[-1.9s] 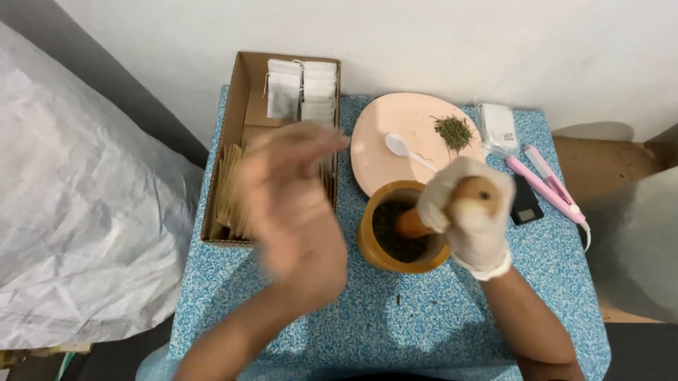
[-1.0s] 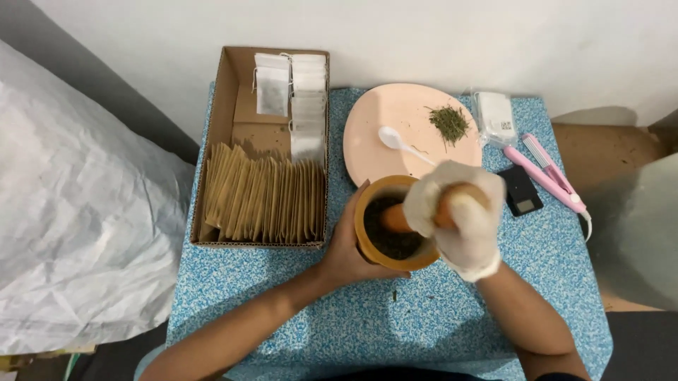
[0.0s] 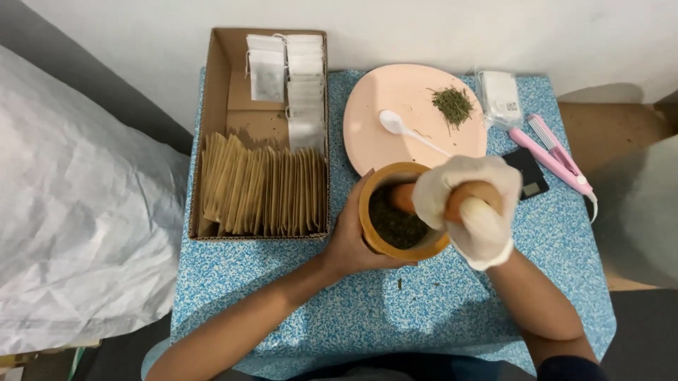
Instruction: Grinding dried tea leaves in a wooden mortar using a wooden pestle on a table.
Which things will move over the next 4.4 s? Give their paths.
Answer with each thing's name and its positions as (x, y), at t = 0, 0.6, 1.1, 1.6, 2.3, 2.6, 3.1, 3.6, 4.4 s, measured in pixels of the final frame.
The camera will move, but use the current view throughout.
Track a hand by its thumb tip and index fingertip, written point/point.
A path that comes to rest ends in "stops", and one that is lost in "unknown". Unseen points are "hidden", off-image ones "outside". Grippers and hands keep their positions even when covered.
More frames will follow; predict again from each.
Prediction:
wooden pestle: (434, 201) (453, 212) (440, 211) (430, 211) (440, 218) (422, 198) (444, 208) (447, 219) (436, 208)
right hand: (464, 209)/(442, 227) (464, 216)/(452, 233) (454, 204)/(439, 204) (473, 190)/(442, 221) (435, 195)/(416, 214) (407, 199)/(392, 188) (460, 196)/(453, 246) (464, 219)/(462, 255) (467, 176)/(455, 209)

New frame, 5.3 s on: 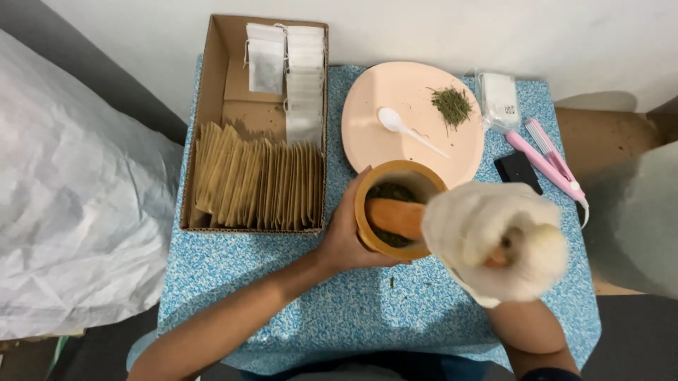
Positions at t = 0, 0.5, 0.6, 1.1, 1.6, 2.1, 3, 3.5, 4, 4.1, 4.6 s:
wooden pestle: (440, 228) (446, 212) (435, 205) (459, 215) (452, 217) (434, 222) (410, 216) (436, 215) (439, 217) (436, 216) (442, 227)
right hand: (480, 231)/(474, 246) (553, 225)/(474, 240) (478, 203)/(463, 196) (550, 167)/(529, 137) (477, 181)/(460, 224) (440, 197)/(441, 230) (432, 233)/(425, 236) (551, 262)/(523, 264) (486, 230)/(438, 258) (460, 216)/(432, 244) (465, 252)/(430, 265)

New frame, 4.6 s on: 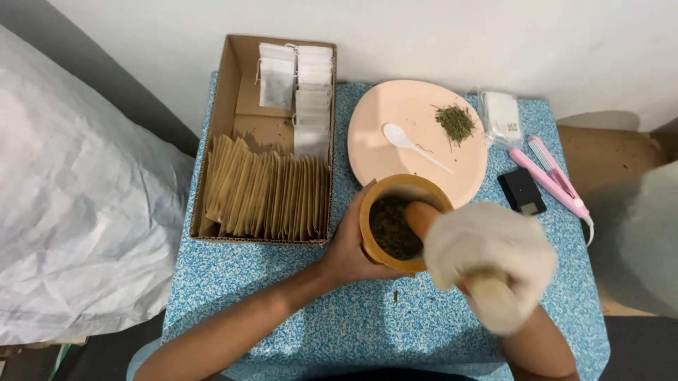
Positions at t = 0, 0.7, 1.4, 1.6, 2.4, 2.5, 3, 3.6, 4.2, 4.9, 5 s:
wooden pestle: (447, 241) (432, 231) (426, 239) (419, 239) (416, 234) (413, 228) (428, 209) (438, 210) (456, 211) (448, 217) (464, 223)
right hand: (470, 266)/(436, 279) (437, 234)/(425, 265) (433, 235)/(419, 270) (433, 226)/(418, 263) (440, 238)/(419, 270) (439, 234)/(424, 263) (458, 181)/(440, 217) (464, 225)/(480, 236) (467, 207)/(476, 235) (454, 205)/(476, 225) (478, 209)/(486, 234)

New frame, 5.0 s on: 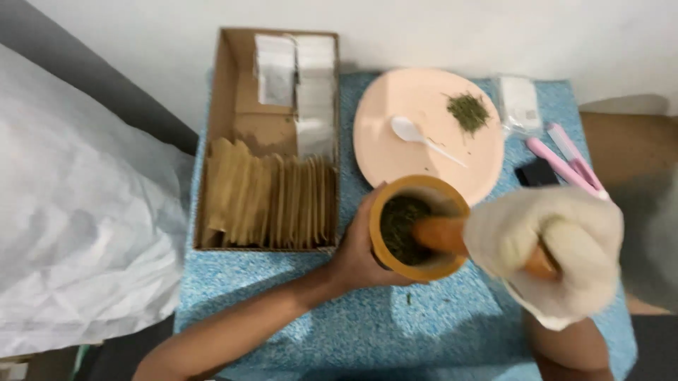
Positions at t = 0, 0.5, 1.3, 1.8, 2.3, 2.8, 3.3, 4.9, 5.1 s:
wooden pestle: (485, 243) (481, 255) (471, 248) (463, 232) (455, 233) (476, 236) (472, 230) (478, 232) (472, 230)
right hand: (502, 229)/(510, 256) (522, 232)/(511, 267) (569, 263)/(507, 292) (470, 262)/(480, 268) (487, 223)/(469, 250) (534, 196)/(499, 235) (470, 209)/(484, 213) (530, 206)/(476, 255) (588, 181)/(535, 196)

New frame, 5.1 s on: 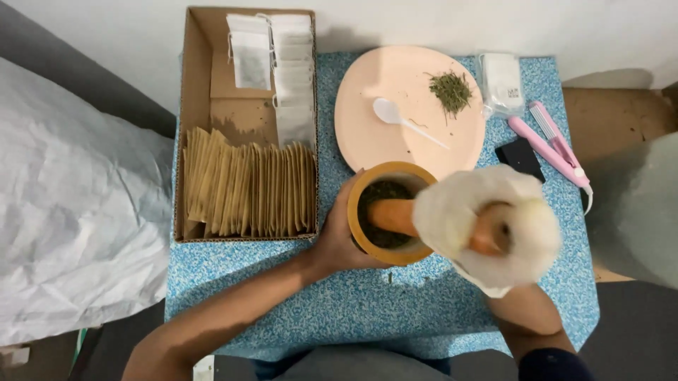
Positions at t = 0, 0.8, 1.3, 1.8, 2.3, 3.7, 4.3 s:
wooden pestle: (438, 222) (439, 230) (438, 233) (436, 237) (434, 261) (439, 237) (417, 242)
left hand: (399, 259)/(372, 169) (403, 261)/(361, 167) stops
right hand: (543, 176)/(498, 188) (435, 213)/(415, 228) (452, 206)/(413, 233) (463, 241)/(436, 256) (472, 247)/(429, 272) (502, 260)/(445, 260) (468, 232)/(421, 253)

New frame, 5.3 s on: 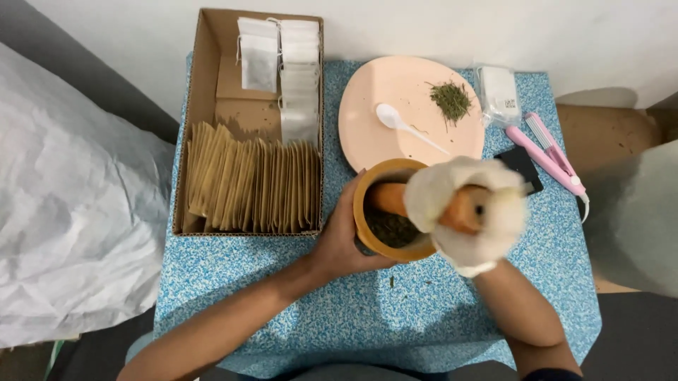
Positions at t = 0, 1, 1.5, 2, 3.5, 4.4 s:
wooden pestle: (432, 204) (429, 217) (430, 207) (426, 211) (429, 215) (434, 218)
right hand: (440, 208)/(442, 213) (460, 207)/(438, 244) (434, 223)/(432, 218) (449, 212)/(426, 232) (480, 190)/(428, 220) (456, 214)/(464, 217)

